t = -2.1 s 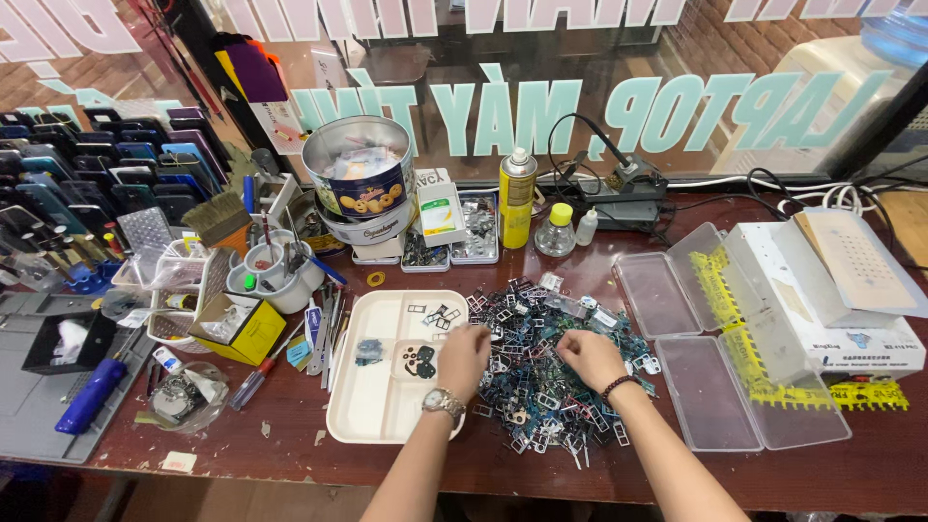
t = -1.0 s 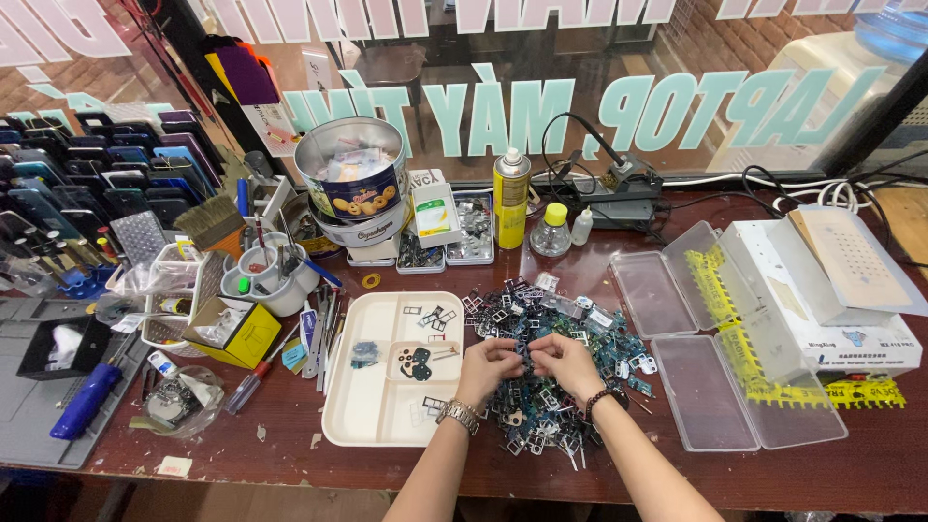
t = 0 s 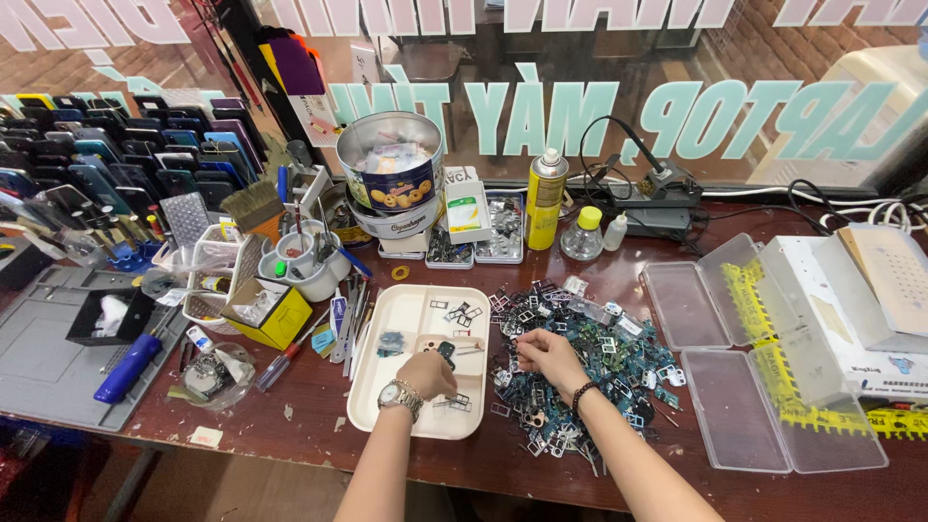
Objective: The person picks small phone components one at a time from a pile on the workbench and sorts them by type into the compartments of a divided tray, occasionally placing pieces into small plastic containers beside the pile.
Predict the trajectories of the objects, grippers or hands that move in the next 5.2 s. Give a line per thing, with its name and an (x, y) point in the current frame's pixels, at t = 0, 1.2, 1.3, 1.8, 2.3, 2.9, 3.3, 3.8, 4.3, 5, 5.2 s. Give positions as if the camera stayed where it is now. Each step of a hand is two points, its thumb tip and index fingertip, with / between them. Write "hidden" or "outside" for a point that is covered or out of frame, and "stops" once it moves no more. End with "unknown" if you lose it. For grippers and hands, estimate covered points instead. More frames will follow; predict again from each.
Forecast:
teal flat phone component: hidden (572, 336) (559, 337) (405, 326) (400, 332) (394, 341) stops
thin-framed SIM card tray: hidden hidden hidden hidden hidden hidden (585, 343) (566, 345) (527, 321) (523, 336) (520, 338)
left hand: (455, 387)/(452, 384) (533, 336)/(533, 335) (543, 335)/(546, 336) (395, 325)/(392, 318) (398, 331)/(388, 321) (551, 351)/(549, 344) (566, 346)/(561, 335) (560, 343)/(561, 338) (529, 324)/(527, 322) (513, 332)/(514, 330) (511, 331)/(514, 335)
right hand: (521, 344)/(516, 343) (575, 344)/(577, 331) (567, 346)/(570, 332) (552, 349)/(549, 337) (596, 332)/(597, 324) (585, 351)/(592, 344) (582, 343)/(584, 340) (582, 341)/(577, 338) (554, 354)/(555, 349) (536, 341)/(532, 338) (533, 342)/(528, 340)

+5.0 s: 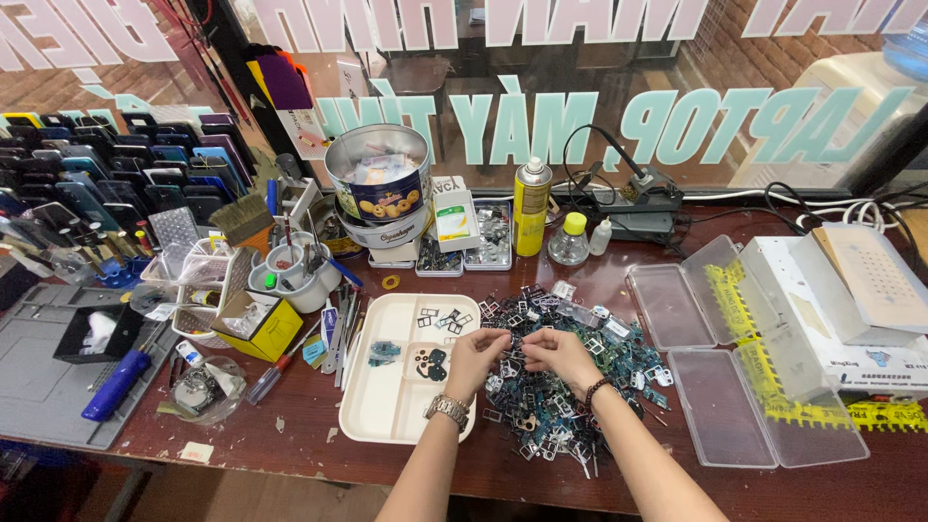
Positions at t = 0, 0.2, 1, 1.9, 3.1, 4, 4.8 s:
thin-framed SIM card tray: (515, 342) (512, 344) (502, 342) (434, 318) hidden hidden hidden
left hand: (505, 338)/(506, 337) (503, 337)/(505, 341) (498, 329)/(500, 330) (451, 319)/(434, 310) (500, 346)/(498, 345) (515, 348)/(517, 345) (515, 362)/(512, 351)
right hand: (527, 346)/(524, 344) (525, 348)/(520, 346) (586, 350)/(599, 342) (528, 363)/(529, 350) (533, 353)/(532, 351) (531, 351)/(531, 355) (521, 354)/(524, 358)

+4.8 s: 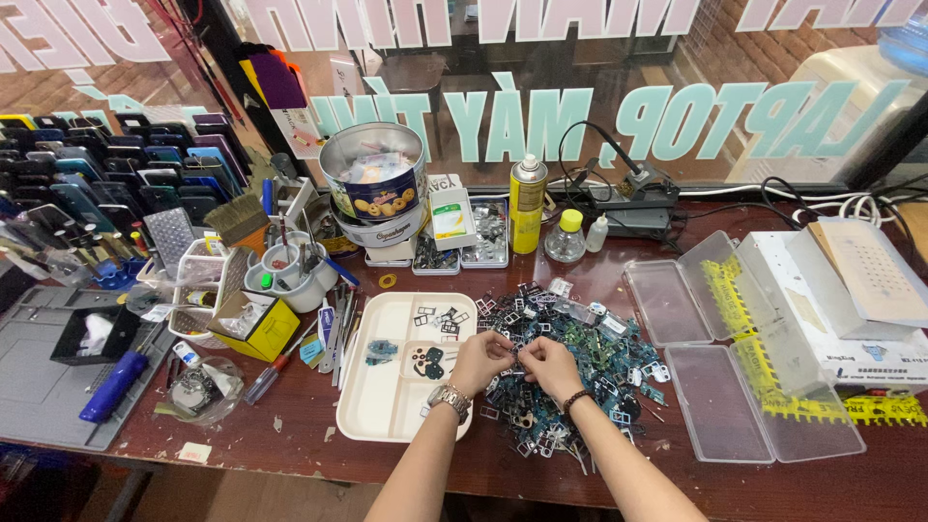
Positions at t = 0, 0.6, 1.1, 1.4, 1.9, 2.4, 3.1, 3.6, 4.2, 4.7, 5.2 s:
thin metal strip: (516, 352) (455, 340) (464, 348) hidden hidden hidden hidden hidden hidden hidden hidden
black SIM card tray: hidden hidden hidden (503, 344) (489, 346) (494, 347) (473, 343) (476, 349) (473, 334) (457, 316) hidden
left hand: (513, 360)/(510, 349) (458, 346)/(453, 332) (460, 350)/(456, 347) (478, 348)/(476, 347) (474, 347)/(474, 347) (486, 343)/(486, 345) (472, 339)/(473, 342) (477, 348)/(477, 349) (476, 331)/(476, 332) (467, 317)/(464, 316) (458, 346)/(458, 350)
right hand: (519, 351)/(522, 356) (526, 343)/(533, 343) (515, 349)/(521, 348) (506, 348)/(507, 350) (504, 342)/(493, 339) (500, 347)/(496, 348) (492, 387)/(493, 373) (501, 374)/(505, 370) (507, 362)/(509, 359) (507, 379)/(505, 366) (486, 361)/(486, 348)

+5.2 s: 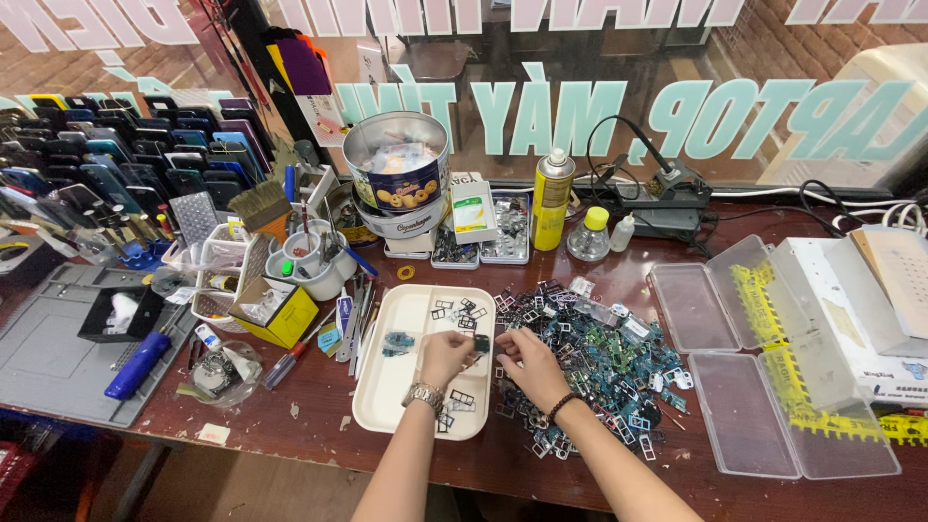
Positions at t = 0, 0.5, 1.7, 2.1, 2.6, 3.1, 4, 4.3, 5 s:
black square camera cover: (481, 344) (451, 342) (451, 349) hidden hidden hidden hidden hidden hidden
rose-gold camera lens cover: hidden hidden (533, 345) (520, 340) (515, 344) (439, 342) (436, 347) stops
left hand: (472, 340)/(472, 344) (456, 345)/(446, 333) (516, 333)/(517, 333) (506, 340)/(509, 338) (507, 340)/(509, 340) (442, 344)/(436, 331) (484, 348)/(481, 346) (504, 342)/(503, 340) (479, 324)/(477, 318)
right hand: (501, 357)/(502, 345) (535, 358)/(534, 351) (539, 337)/(538, 343) (529, 337)/(524, 339) (526, 333)/(523, 330) (489, 323)/(489, 320) (509, 372)/(514, 363) (506, 344)/(510, 341) (506, 365)/(507, 353)

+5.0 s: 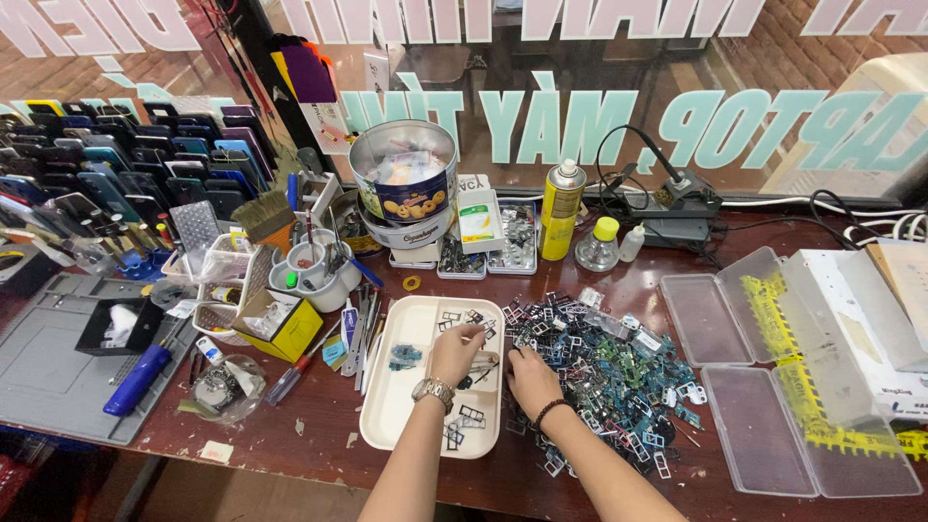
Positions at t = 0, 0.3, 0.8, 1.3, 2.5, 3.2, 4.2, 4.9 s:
left hand: (484, 334)/(481, 327) (498, 355)/(501, 347) (478, 373)/(480, 368) (497, 362)/(496, 358) (517, 342)/(522, 342) (484, 361)/(473, 364) (488, 351)/(486, 345) (482, 357)/(478, 347)
right hand: (511, 375)/(512, 363) (512, 352)/(519, 353) (563, 329)/(560, 328) (528, 363)/(529, 353) (527, 342)/(529, 338) (538, 368)/(536, 362) (522, 353)/(523, 347) (516, 385)/(515, 377)

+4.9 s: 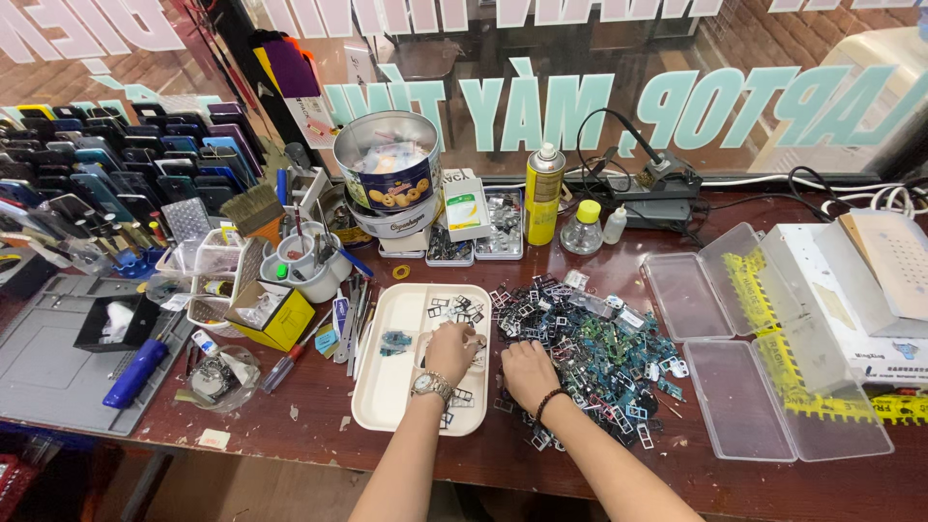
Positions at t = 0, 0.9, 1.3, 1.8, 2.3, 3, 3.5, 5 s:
small dark phone part: hidden hidden hidden hidden hidden (540, 316) (416, 324) hidden
left hand: (475, 344)/(471, 335) (477, 311)/(460, 297) (498, 348)/(501, 345) (470, 313)/(458, 284) (478, 316)/(470, 308) (540, 324)/(538, 316) (410, 319)/(405, 317) (534, 361)/(521, 356)
right hand: (509, 371)/(509, 363) (507, 377)/(511, 367) (506, 346)/(510, 343) (543, 335)/(539, 331) (582, 327)/(573, 322) (548, 328)/(546, 321) (540, 332)/(541, 322) (563, 333)/(568, 331)

